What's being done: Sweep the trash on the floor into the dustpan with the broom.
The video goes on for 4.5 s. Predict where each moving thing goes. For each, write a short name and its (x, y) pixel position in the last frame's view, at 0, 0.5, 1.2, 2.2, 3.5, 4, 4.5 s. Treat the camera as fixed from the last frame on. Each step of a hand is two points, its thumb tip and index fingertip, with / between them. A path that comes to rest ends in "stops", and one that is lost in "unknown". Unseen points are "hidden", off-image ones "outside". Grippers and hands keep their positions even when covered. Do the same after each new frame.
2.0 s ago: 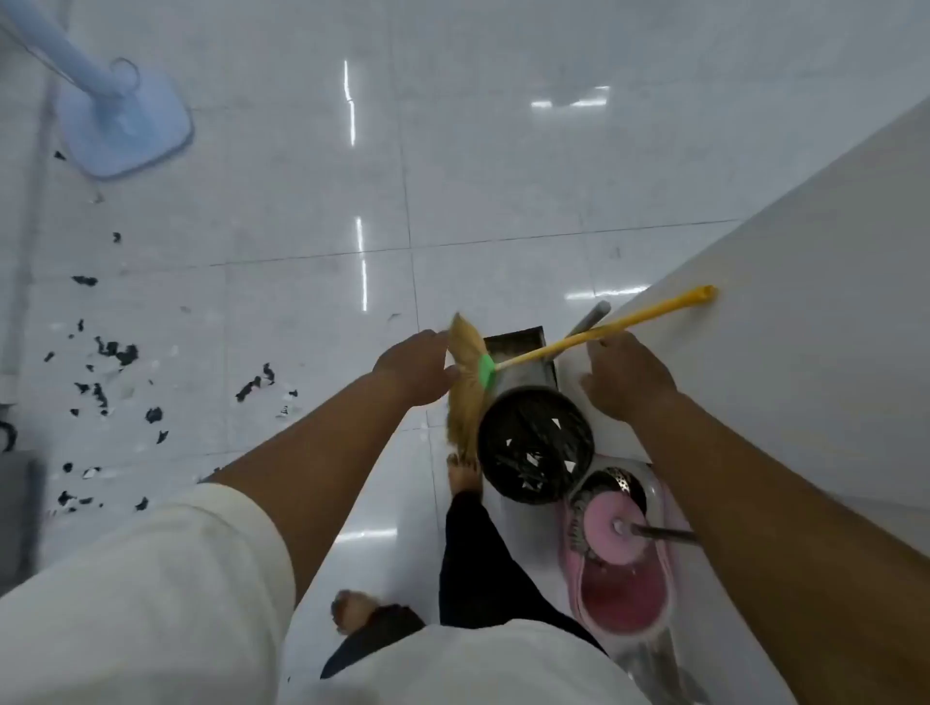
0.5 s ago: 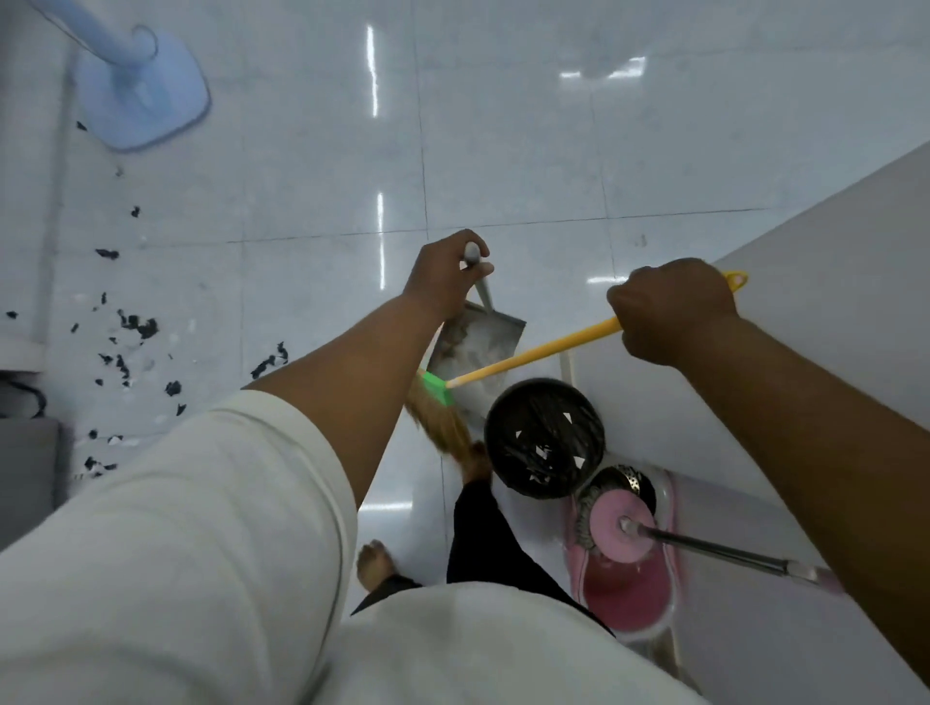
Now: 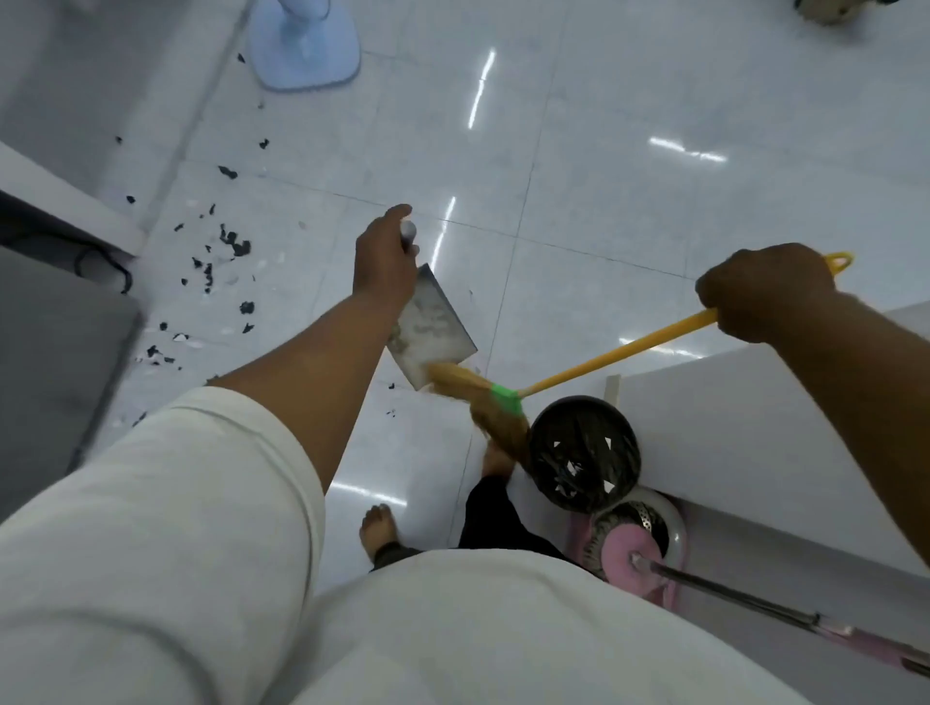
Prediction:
yellow-handled straw broom: (535, 387) (534, 349) (351, 417) (490, 275) (336, 162) (277, 163) (288, 56)
long-handled metal dustpan: (429, 329) (323, 407) (238, 501) (329, 385) (228, 290) (253, 245) (243, 163)
left hand: (396, 249)/(417, 220) (284, 336)/(285, 331) (178, 441)/(164, 442) (241, 348)/(240, 350) (170, 292)/(167, 297) (184, 244)/(186, 249) (165, 160)/(167, 163)
right hand: (740, 305)/(731, 311) (646, 336)/(643, 339) (447, 416)/(448, 411) (571, 267)/(575, 266) (404, 141)/(405, 141) (340, 136)/(340, 139) (376, 18)/(373, 20)

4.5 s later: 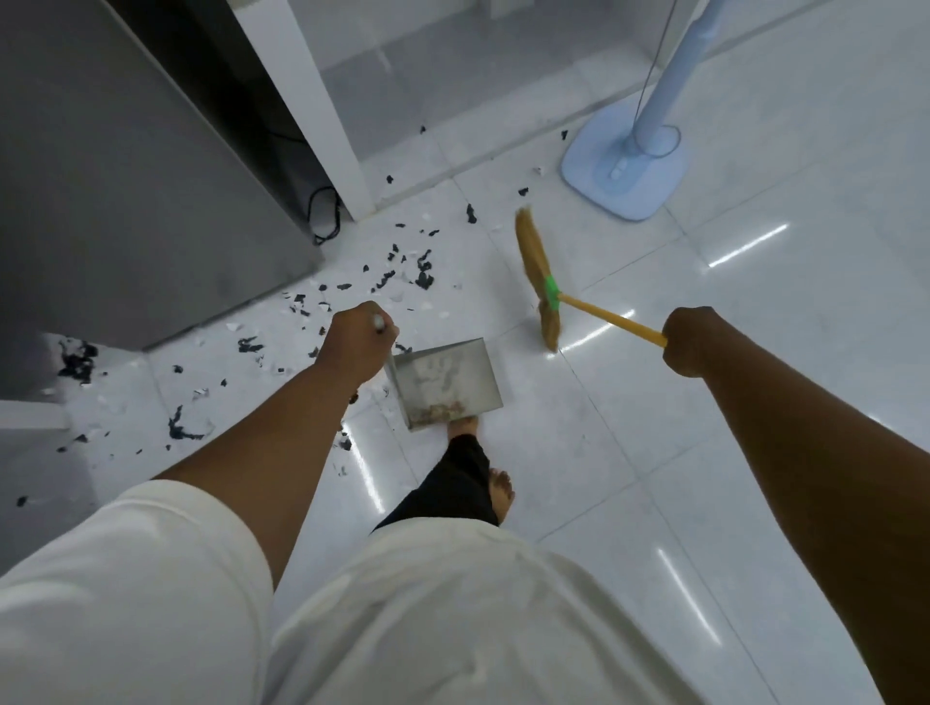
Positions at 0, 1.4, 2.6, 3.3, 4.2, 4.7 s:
yellow-handled straw broom: (571, 301) (590, 66) (539, 4) (456, 143) outside (443, 57)
long-handled metal dustpan: (443, 382) (474, 181) (500, 129) (450, 190) (432, 144) (452, 154)
left hand: (390, 326)/(388, 331) (422, 139)/(417, 147) (446, 119)/(446, 123) (393, 184)/(395, 194) (380, 155)/(383, 167) (398, 171)/(400, 180)
right hand: (678, 350)/(674, 346) (684, 90)/(682, 84) outside (556, 85)/(542, 96) (499, 86)/(480, 93) outside

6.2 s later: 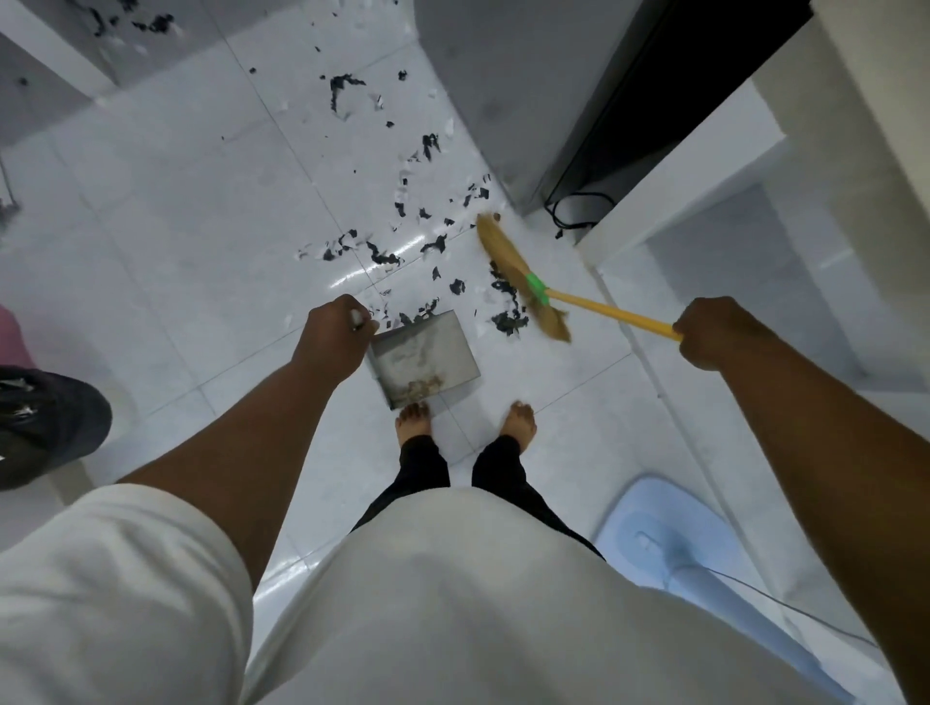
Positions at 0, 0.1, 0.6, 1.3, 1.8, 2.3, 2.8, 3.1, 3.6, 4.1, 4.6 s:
yellow-handled straw broom: (558, 295) (569, 289) (546, 339) (499, 288) (500, 314) (522, 355) (487, 355) (507, 307) (414, 367) (428, 311) (354, 354)
long-handled metal dustpan: (423, 359) (419, 357) (382, 367) (323, 384) (333, 387) (361, 367) (352, 371) (327, 384) (311, 390) (293, 390) (275, 396)
left hand: (371, 322)/(365, 321) (368, 322)/(361, 322) (321, 333)/(318, 334) (260, 362)/(257, 362) (282, 367)/(276, 372) (319, 348)/(313, 350) (297, 351)/(293, 352) (259, 369)/(254, 372) (252, 371)/(246, 376) (223, 385)/(221, 389) (204, 391)/(202, 397)
right hand: (693, 347)/(692, 340) (722, 343)/(715, 331) (628, 368)/(631, 365) (614, 318)/(611, 313) (633, 361)/(631, 348) (607, 424)/(607, 432) (639, 413)/(623, 405) (611, 366)/(615, 370) (531, 409)/(526, 399) (537, 359)/(536, 361) (491, 371)/(482, 355)

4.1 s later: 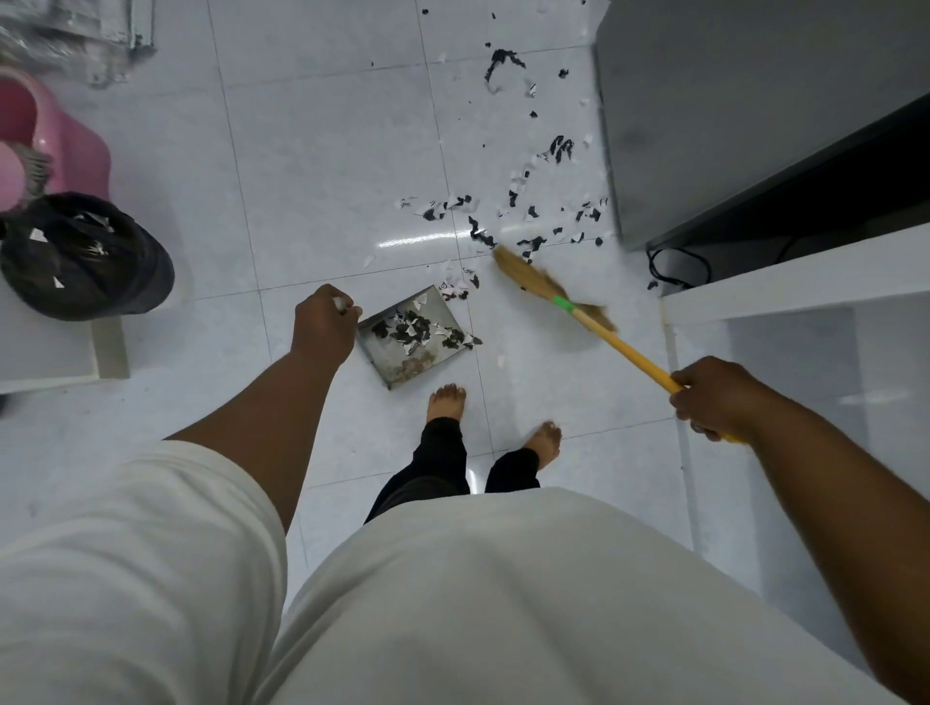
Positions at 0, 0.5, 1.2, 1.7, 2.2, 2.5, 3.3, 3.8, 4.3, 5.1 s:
yellow-handled straw broom: (581, 315) (497, 328) (461, 315) (498, 300) (463, 305) (475, 283) (401, 268) (397, 306) (432, 385) (517, 491)
long-handled metal dustpan: (413, 337) (392, 336) (363, 330) (347, 337) (342, 339) (330, 343) (300, 346) (293, 350) (316, 402) (328, 462)
left hand: (353, 307)/(349, 310) (332, 306)/(325, 310) (297, 311)/(292, 312) (273, 328)/(272, 328) (265, 328)/(263, 328) (254, 338)/(251, 340) (217, 349)/(215, 352) (206, 358)/(205, 356) (232, 404)/(232, 404) (250, 443)/(246, 444)
right hand: (682, 403)/(675, 404) (644, 398)/(627, 378) (589, 360)/(580, 354) (590, 360)/(592, 367) (619, 362)/(604, 348) (567, 336)/(568, 345) (490, 318)/(493, 323) (552, 351)/(539, 339) (533, 435)/(533, 433) (582, 581)/(582, 589)

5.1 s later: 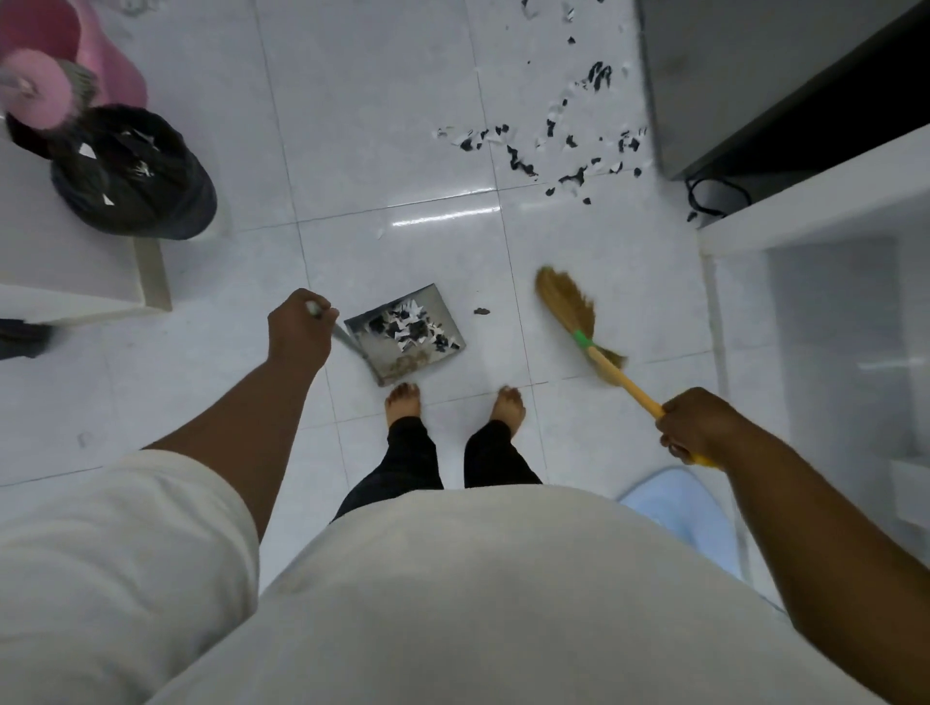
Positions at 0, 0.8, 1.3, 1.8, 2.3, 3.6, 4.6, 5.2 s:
yellow-handled straw broom: (597, 356) (482, 259) (378, 265) (408, 252) (422, 224) (751, 186) (803, 106) outside
long-handled metal dustpan: (405, 334) (337, 308) (274, 295) (269, 308) (275, 272) (487, 121) (595, 28) (636, 32)
left hand: (332, 310)/(328, 311) (253, 291)/(248, 292) (205, 282)/(202, 283) (175, 294)/(172, 296) (104, 276)/(94, 280) (414, 56)/(403, 46) outside outside
right hand: (669, 432)/(668, 442) (580, 339)/(577, 332) (482, 308)/(484, 310) (515, 332)/(514, 317) (535, 308)/(536, 299) (771, 269)/(761, 276) (813, 185)/(808, 180) (919, 93)/(918, 85)

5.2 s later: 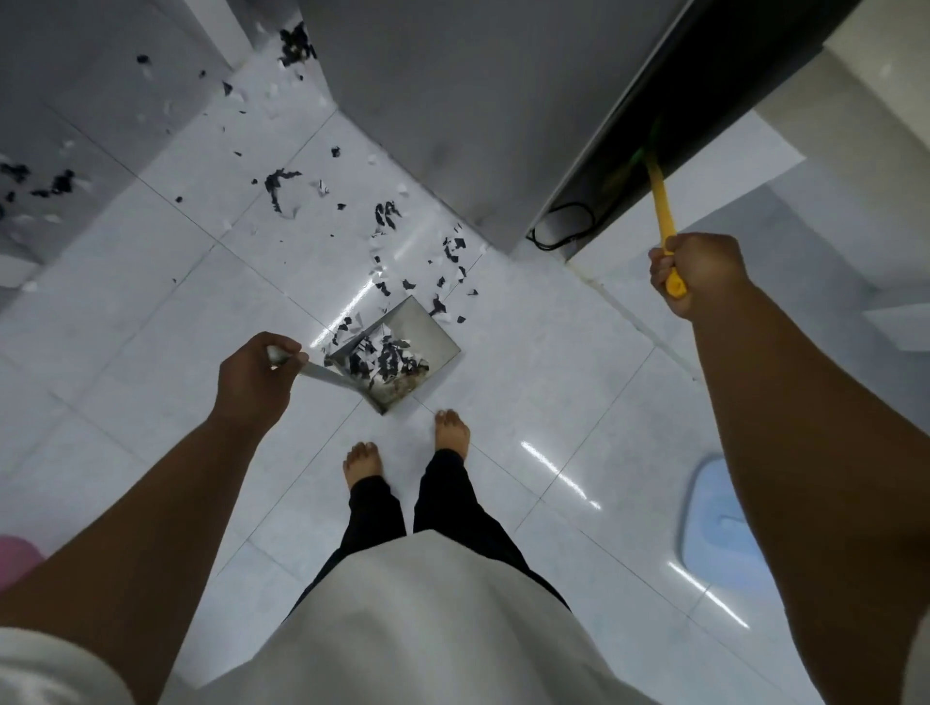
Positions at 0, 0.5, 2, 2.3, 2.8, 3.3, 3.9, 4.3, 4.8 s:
yellow-handled straw broom: (655, 177) (566, 253) (424, 393) (394, 387) (325, 410) (300, 387) (322, 396) (319, 464) (272, 442)
long-handled metal dustpan: (394, 353) (389, 349) (261, 444) (206, 465) (159, 479) (141, 481) (148, 482) (165, 492) (162, 497)
left hand: (303, 355)/(299, 351) (295, 354)/(291, 350) (144, 458)/(140, 452) (79, 487)/(67, 486) (35, 503)/(33, 493) (22, 508)/(17, 502) (31, 507)/(32, 493) (65, 510)/(64, 499) (48, 541)/(49, 526)
right hand: (665, 252)/(659, 251) (627, 319)/(620, 322) (503, 457)/(493, 459) (511, 453)/(502, 457) (430, 461)/(424, 466) (384, 444)/(393, 443) (435, 460)/(437, 449) (412, 516)/(416, 516) (405, 483)/(404, 466)

